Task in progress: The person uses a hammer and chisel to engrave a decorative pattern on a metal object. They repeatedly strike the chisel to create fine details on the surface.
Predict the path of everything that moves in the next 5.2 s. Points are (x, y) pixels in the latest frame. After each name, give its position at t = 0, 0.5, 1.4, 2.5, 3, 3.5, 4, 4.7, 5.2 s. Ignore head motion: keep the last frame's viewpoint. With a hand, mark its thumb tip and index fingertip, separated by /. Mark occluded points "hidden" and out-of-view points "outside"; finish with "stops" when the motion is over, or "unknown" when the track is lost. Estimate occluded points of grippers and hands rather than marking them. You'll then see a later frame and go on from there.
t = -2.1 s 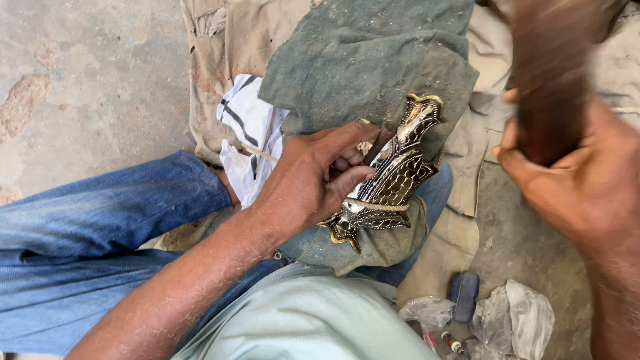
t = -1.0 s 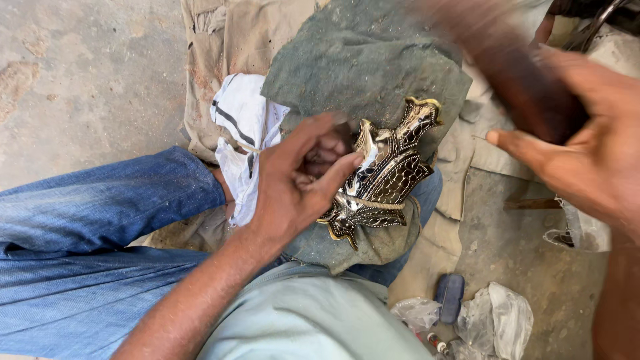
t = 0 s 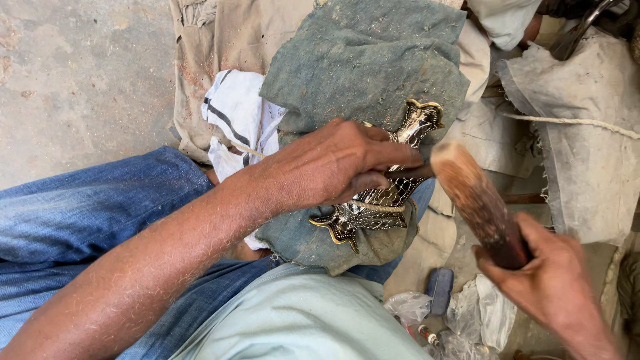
wooden mallet stick: (480, 205) (462, 244) (506, 238) (584, 204) (570, 77) (507, 37) (540, 188) (460, 187) (555, 166)
small metal chisel: (408, 173) (401, 201) (410, 187) (389, 148) (360, 138) (338, 138) (290, 129) (391, 82) (410, 101)
left hand: (382, 186)/(418, 158) (379, 195)/(421, 200) (390, 199)/(433, 184) (378, 168)/(393, 130) (362, 164)/(361, 125) (355, 161)/(335, 146) (311, 152)/(298, 129) (386, 111)/(399, 62) (388, 121)/(425, 86)
right hand: (480, 254)/(499, 232) (459, 264)/(483, 257) (448, 272)/(468, 262) (528, 196)/(561, 165) (511, 148)/(501, 106) (451, 83)/(452, 34) (456, 207)/(475, 192) (433, 215)/(443, 200) (478, 197)/(502, 167)

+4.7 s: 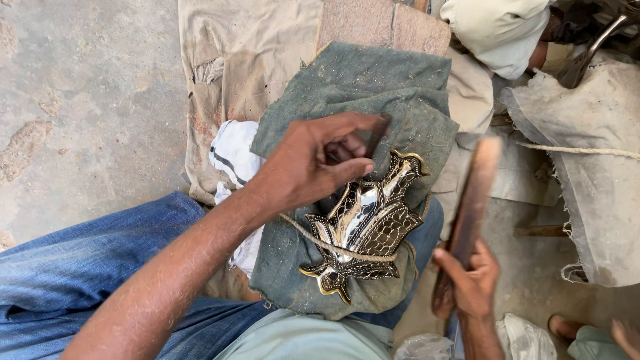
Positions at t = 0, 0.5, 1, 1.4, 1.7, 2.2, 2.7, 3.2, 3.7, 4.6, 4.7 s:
wooden mallet stick: (467, 225) (554, 221) (520, 198) (569, 114) (473, 116) (515, 119) (601, 97) (437, 58) (437, 99) (504, 196) (538, 203)
small metal chisel: (375, 140) (395, 157) (391, 175) (382, 143) (372, 132) (375, 145) (341, 133) (337, 128) (363, 128) (396, 173) (393, 179)
left hand: (371, 167)/(381, 121) (374, 176)/(410, 141) (374, 184)/(410, 162) (368, 166)/(388, 124) (368, 162)/(373, 119) (367, 170)/(379, 126) (352, 155)/(340, 136) (351, 154)/(335, 136) (367, 158)/(363, 121) (377, 193)/(406, 159) (375, 197)/(408, 166)
right hand: (439, 254)/(451, 238) (475, 248)/(499, 218) (492, 228)/(509, 214) (518, 196)/(514, 160) (516, 160)/(496, 130) (522, 175)/(525, 132) (531, 159)/(568, 101) (508, 99)/(472, 54) (518, 128)/(478, 94) (497, 247)/(507, 222) (490, 235)/(508, 216)

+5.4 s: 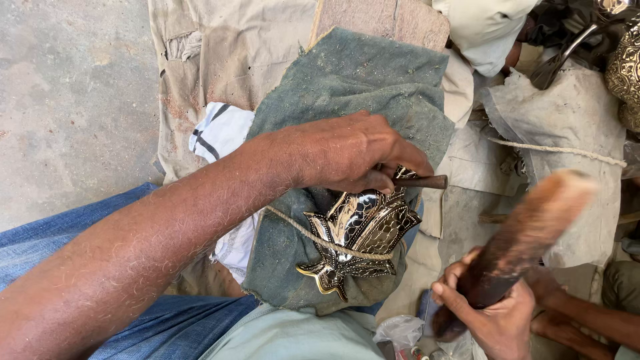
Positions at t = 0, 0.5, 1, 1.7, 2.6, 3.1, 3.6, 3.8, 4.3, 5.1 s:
wooden mallet stick: (515, 250) (519, 263) (562, 292) (517, 232) (551, 221) (558, 172) (536, 123) (590, 104) (470, 61) (511, 95)
small metal chisel: (417, 182) (415, 193) (420, 185) (419, 160) (422, 176) (414, 151) (398, 132) (366, 127) (359, 126) (385, 135)
left hand: (392, 195)/(434, 172) (390, 202)/(431, 188) (390, 192)/(430, 178) (395, 183)/(429, 146) (398, 191)/(433, 168) (394, 169)/(416, 133) (386, 158)/(399, 123) (378, 155)/(363, 132) (371, 155)/(357, 132) (381, 165)/(384, 125)
right hand: (443, 285)/(460, 260) (453, 274)/(478, 262) (481, 269)/(508, 261) (465, 270)/(490, 232) (481, 238)/(525, 206) (500, 206)/(525, 181) (510, 193)/(527, 163) (526, 159)/(540, 150) (510, 117)/(491, 63) (507, 171)/(513, 123)

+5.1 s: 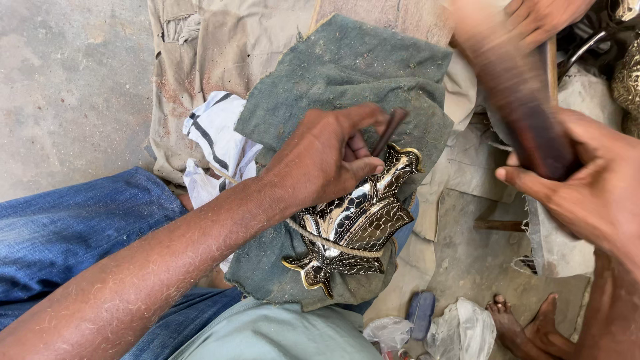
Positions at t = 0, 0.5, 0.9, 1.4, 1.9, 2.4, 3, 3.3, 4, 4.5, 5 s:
wooden mallet stick: (520, 100) (541, 182) (540, 227) (555, 253) (510, 249) (509, 263) (494, 259) (402, 254) (402, 249) (514, 299) (510, 296)
small metal chisel: (387, 134) (415, 165) (414, 193) (422, 179) (418, 184) (411, 197) (407, 130) (340, 157) (366, 200) (397, 234) (391, 238)
left hand: (381, 165)/(387, 123) (395, 188)/(423, 147) (393, 208)/(434, 183) (399, 199)/(435, 167) (390, 202)/(437, 176) (387, 209)/(418, 195) (390, 154)/(431, 122) (341, 190)/(351, 158) (360, 216)/(381, 185) (365, 238)/(412, 230) (367, 237)/(411, 233)
right hand: (509, 178)/(519, 129) (507, 239)/(508, 218) (495, 249)/(511, 242) (468, 271)/(498, 247) (468, 299)/(489, 281) (483, 292)/(520, 284) (430, 271)/(445, 263) (381, 259)/(382, 249) (388, 256)/(388, 245) (424, 307)/(448, 290) (449, 301)/(478, 295)

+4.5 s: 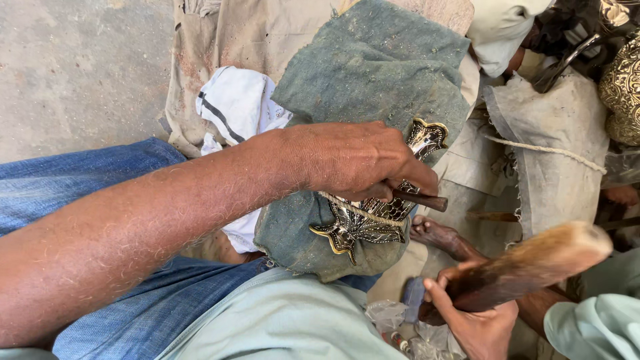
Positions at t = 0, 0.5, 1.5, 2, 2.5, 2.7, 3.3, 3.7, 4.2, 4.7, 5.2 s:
wooden mallet stick: (520, 272) (516, 268) (491, 303) (438, 296) (418, 238) (504, 235) (460, 227) (539, 247) (559, 167) (566, 188) (517, 62)
small metal chisel: (418, 199) (411, 204) (399, 137) (323, 114) (406, 117) (431, 133) (422, 153) (423, 145) (420, 115) (393, 90) (367, 87)
left hand: (387, 205)/(433, 195) (389, 203)/(431, 198) (373, 148)/(399, 141) (328, 146)/(332, 118) (393, 142)/(410, 110) (413, 152)/(445, 120) (392, 158)/(441, 151) (398, 155)/(438, 143) (398, 142)/(445, 106) (386, 119)/(403, 82) (374, 119)/(363, 94)
right hand: (433, 283)/(456, 267) (458, 277)/(486, 269) (417, 277)/(434, 276) (407, 278)/(419, 278) (382, 262)/(392, 249) (419, 262)/(442, 243) (435, 256)/(461, 247) (462, 236)/(480, 232) (491, 209)/(504, 197) (516, 212)/(535, 192) (559, 95)/(558, 63)

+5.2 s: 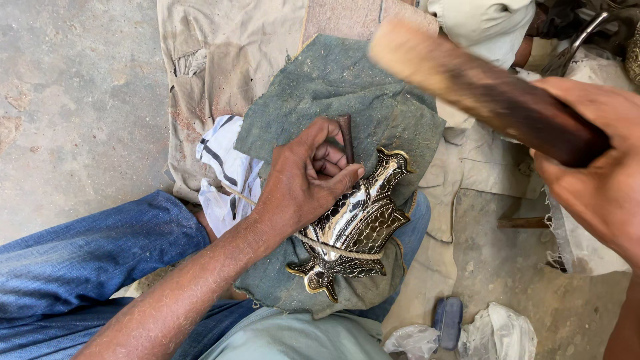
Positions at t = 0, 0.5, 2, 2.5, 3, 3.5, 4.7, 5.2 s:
wooden mallet stick: (490, 95) (465, 108) (558, 258) (570, 210) (437, 92) (362, 76) (495, 193) (466, 237)
small metal chisel: (347, 142) (364, 140) (399, 216) (347, 167) (323, 155) (333, 148) (404, 174) (403, 215)
left hand: (359, 169)/(344, 149) (369, 175)/(362, 145) (379, 223)/(412, 213) (356, 187)/(348, 167) (346, 169)/(326, 166) (353, 169)/(337, 159) (393, 197)/(414, 158) (389, 222)/(424, 209)
right hand: (539, 124)/(535, 90) (515, 144)/(491, 102) (492, 260)/(510, 253) (489, 249)/(510, 230) (525, 125)/(512, 65) (468, 94)/(431, 56) (527, 244)/(532, 221) (465, 247)/(477, 241)

